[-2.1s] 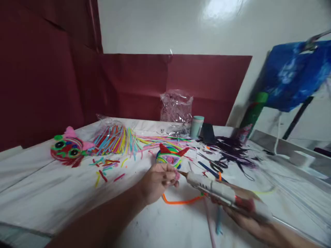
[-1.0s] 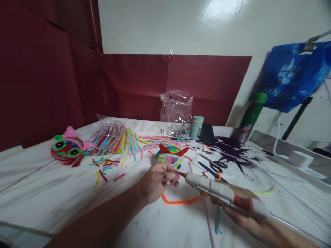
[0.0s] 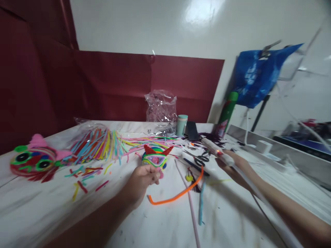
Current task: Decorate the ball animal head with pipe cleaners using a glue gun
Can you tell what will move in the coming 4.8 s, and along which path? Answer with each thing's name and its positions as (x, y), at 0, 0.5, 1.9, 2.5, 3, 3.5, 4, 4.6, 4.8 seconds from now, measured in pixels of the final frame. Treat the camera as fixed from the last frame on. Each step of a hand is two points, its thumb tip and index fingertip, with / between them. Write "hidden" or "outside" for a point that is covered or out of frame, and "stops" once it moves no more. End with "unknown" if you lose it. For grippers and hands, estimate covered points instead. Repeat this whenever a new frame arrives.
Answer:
white hot glue gun: (215, 150) (215, 160) stops
right hand: (218, 161)/(219, 162) (226, 167)/(224, 166) (170, 178)/(164, 181) (168, 178)/(163, 180) (167, 181)/(164, 180) (167, 179)/(164, 179) (167, 179)/(164, 179) (166, 176)/(161, 174) (168, 176)/(162, 173)

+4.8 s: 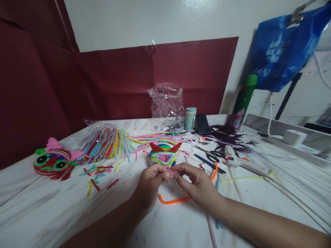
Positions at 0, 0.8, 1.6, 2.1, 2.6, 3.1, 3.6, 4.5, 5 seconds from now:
white hot glue gun: (230, 156) (230, 156) (230, 156) (230, 156) (232, 151) (254, 137) (205, 171) (213, 159) (237, 149)
small pink pipe cleaner piece: (171, 174) (171, 175) (171, 174) (167, 169) (176, 178) (178, 182) (179, 184) (181, 187) (137, 150)
small dark tassel: hidden hidden hidden hidden hidden hidden hidden (185, 195) (148, 160)
left hand: (171, 172)/(168, 177) (171, 174)/(168, 178) (170, 172)/(166, 178) (168, 169)/(165, 174) (176, 176)/(172, 182) (182, 180)/(174, 188) (174, 183)/(179, 191) (181, 188)/(179, 190) (137, 152)/(136, 154)
right hand: (175, 176)/(169, 172) (177, 178)/(170, 177) (174, 176)/(170, 174) (183, 153)/(179, 150) (244, 161)/(243, 160) (253, 147)/(249, 147) (206, 185)/(201, 188) (206, 172)/(201, 168) (222, 156)/(217, 155)

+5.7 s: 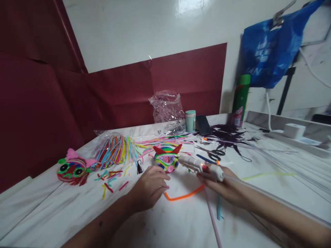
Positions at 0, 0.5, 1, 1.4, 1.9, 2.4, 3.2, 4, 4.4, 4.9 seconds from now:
white hot glue gun: (201, 167) (193, 168) (193, 168) (193, 168) (193, 168) (193, 167) (193, 168) (221, 155) (231, 150) (230, 151)
left hand: (164, 187)/(167, 189) (164, 179)/(167, 182) (164, 177)/(168, 180) (164, 176)/(167, 180) (164, 176)/(167, 179) (164, 177)/(167, 180) (165, 176)/(167, 179) (159, 172)/(164, 172) (158, 165)/(156, 168) (171, 170)/(169, 175)
right hand: (201, 176)/(200, 179) (195, 175)/(200, 182) stops

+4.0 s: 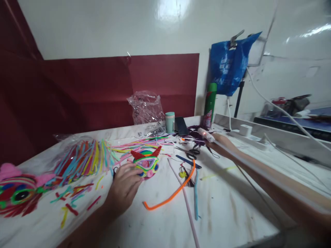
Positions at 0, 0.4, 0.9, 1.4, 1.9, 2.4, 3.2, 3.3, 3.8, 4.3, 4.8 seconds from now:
white hot glue gun: (199, 156) (207, 150) stops
small pink pipe cleaner piece: hidden hidden (152, 180) (150, 182) (156, 165) (153, 163) (153, 165) stops
left hand: (139, 182)/(145, 181) (137, 174)/(135, 178) (151, 180)/(150, 185) (149, 182)/(148, 184) (143, 175)/(139, 173) (150, 176)/(141, 157) (150, 175)/(142, 160) stops

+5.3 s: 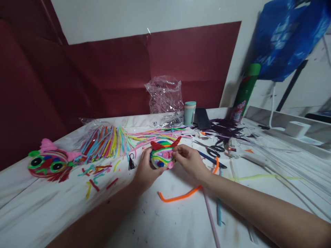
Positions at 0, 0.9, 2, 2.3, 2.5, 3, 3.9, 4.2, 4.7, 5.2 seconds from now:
small pink pipe cleaner piece: (170, 154) (165, 151) (167, 160) (167, 160) (167, 159) (166, 159) stops
left hand: (165, 166)/(156, 147) (161, 163)/(152, 146) (161, 159)/(153, 149) (161, 159)/(153, 150) (161, 160)/(153, 149) (161, 159)/(154, 151) (157, 156)/(151, 152) (157, 156)/(151, 152) (158, 158)/(152, 152) (168, 172)/(156, 151)
right hand: (173, 153)/(173, 155) (186, 148)/(184, 150) (168, 158)/(169, 150) (168, 159)/(169, 151) (167, 159)/(169, 151) (167, 160)/(170, 152) (178, 157)/(170, 156) (171, 164)/(160, 161) (172, 163)/(161, 160) (176, 149)/(174, 152)

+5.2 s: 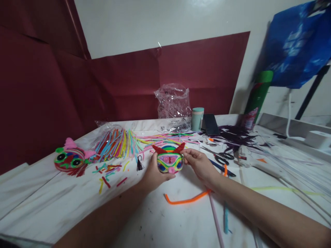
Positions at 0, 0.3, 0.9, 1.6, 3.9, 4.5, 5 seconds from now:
left hand: (174, 174)/(163, 154) (173, 171)/(161, 151) (169, 164)/(161, 149) (165, 161)/(158, 152) (166, 163)/(161, 152) (168, 162)/(162, 151) (163, 157)/(160, 153)
right hand: (182, 152)/(181, 156) (186, 149)/(185, 151) (183, 154)/(179, 149) (176, 163)/(173, 155) (176, 163)/(174, 156) (175, 160)/(175, 156) (189, 156)/(187, 157)

